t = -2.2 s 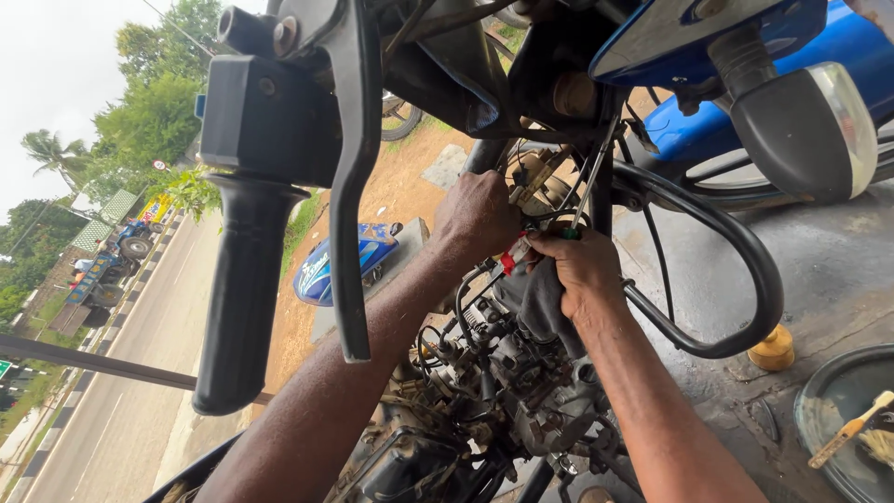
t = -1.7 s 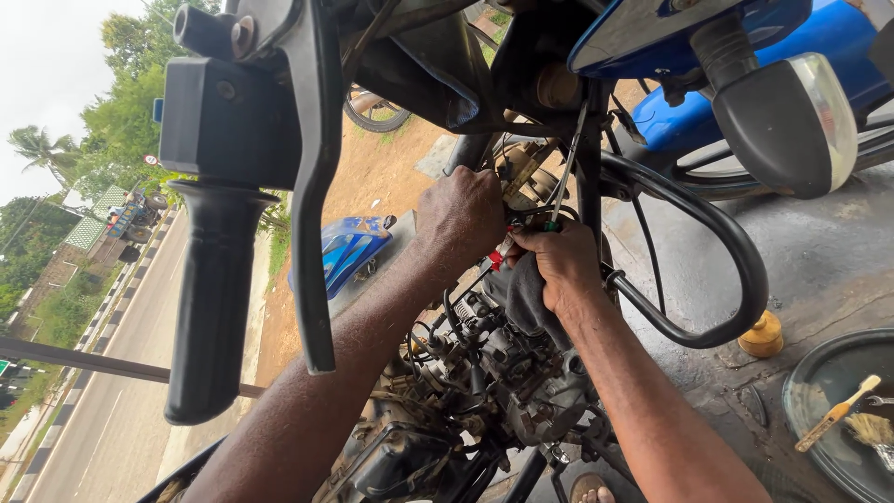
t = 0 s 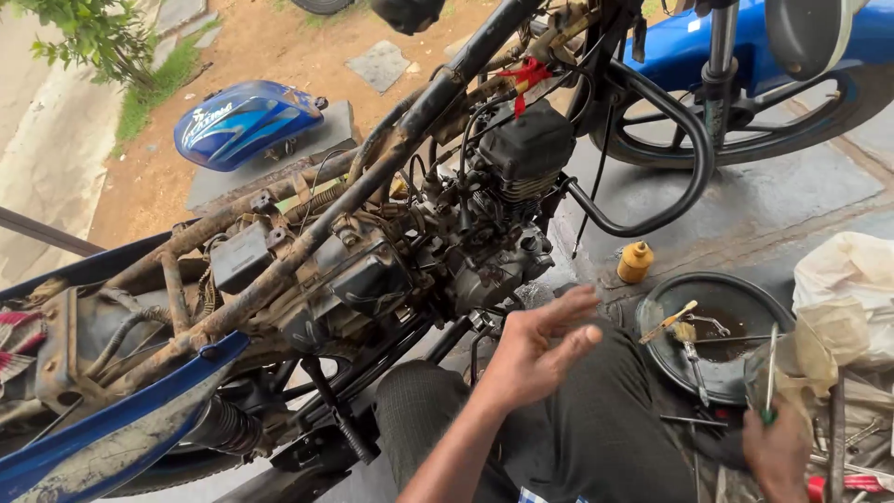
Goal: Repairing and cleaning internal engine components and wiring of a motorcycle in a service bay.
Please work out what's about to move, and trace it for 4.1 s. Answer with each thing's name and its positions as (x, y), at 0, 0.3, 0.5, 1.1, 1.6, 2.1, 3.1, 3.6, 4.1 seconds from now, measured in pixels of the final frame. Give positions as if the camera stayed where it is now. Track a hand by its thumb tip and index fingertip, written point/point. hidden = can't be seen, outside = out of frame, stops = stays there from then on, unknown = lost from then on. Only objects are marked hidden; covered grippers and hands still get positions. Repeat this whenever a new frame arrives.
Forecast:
dark grey cloth: (722, 447) (727, 449) (731, 451) (740, 455) (651, 322) (565, 200) (564, 198) (572, 175) (573, 180)
left hand: (597, 334)/(595, 299) (576, 145)/(559, 132) (546, 105)/(525, 107) (543, 103)/(543, 107) (580, 121)/(544, 91) (548, 154)/(543, 99) (547, 154)/(556, 103) (549, 158)/(560, 105) (539, 167)/(565, 112)

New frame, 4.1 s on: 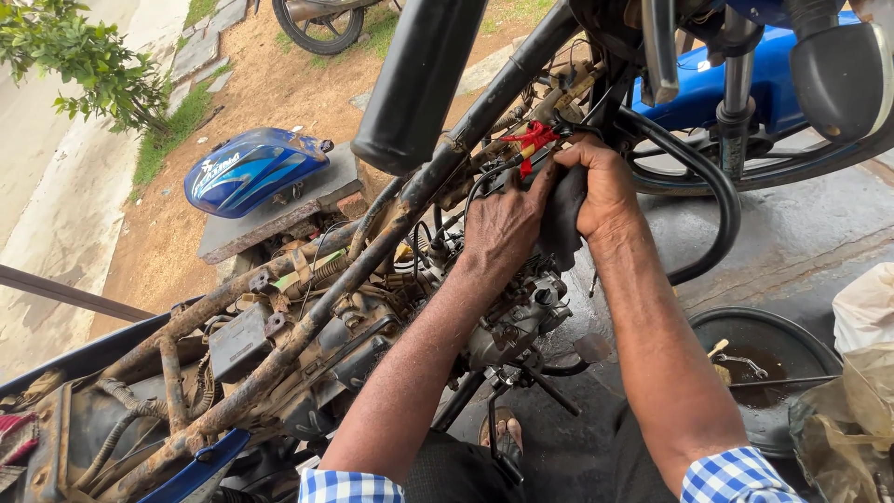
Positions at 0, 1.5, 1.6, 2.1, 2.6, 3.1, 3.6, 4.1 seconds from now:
dark grey cloth: (563, 217) (568, 333) (490, 404) (567, 286) (506, 310) (460, 328) (568, 343) (604, 228)
left hand: (527, 204)/(550, 148) (405, 438)/(390, 380) (400, 458)/(404, 393) outside/(209, 440) (225, 278)/(204, 278) (381, 374)/(359, 331) (505, 261)/(501, 241) (460, 230)/(429, 195)
right hand: (565, 153)/(573, 146) (586, 247)/(566, 251) (519, 319)/(495, 312) (555, 255)/(542, 248) unknown

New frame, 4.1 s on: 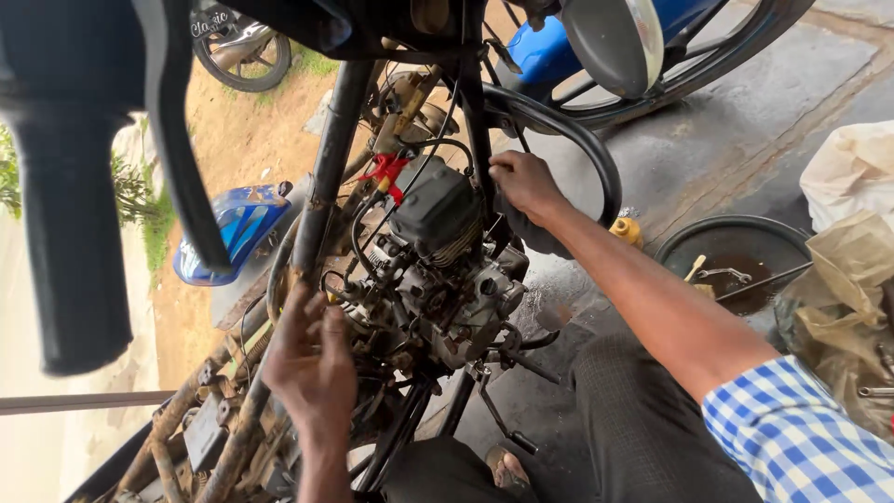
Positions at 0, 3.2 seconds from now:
dark grey cloth: (528, 226) (887, 417)
left hand: (338, 307)/(306, 281) (348, 236)/(311, 194)
right hand: (491, 173)/(489, 165) (891, 360)/(893, 367)

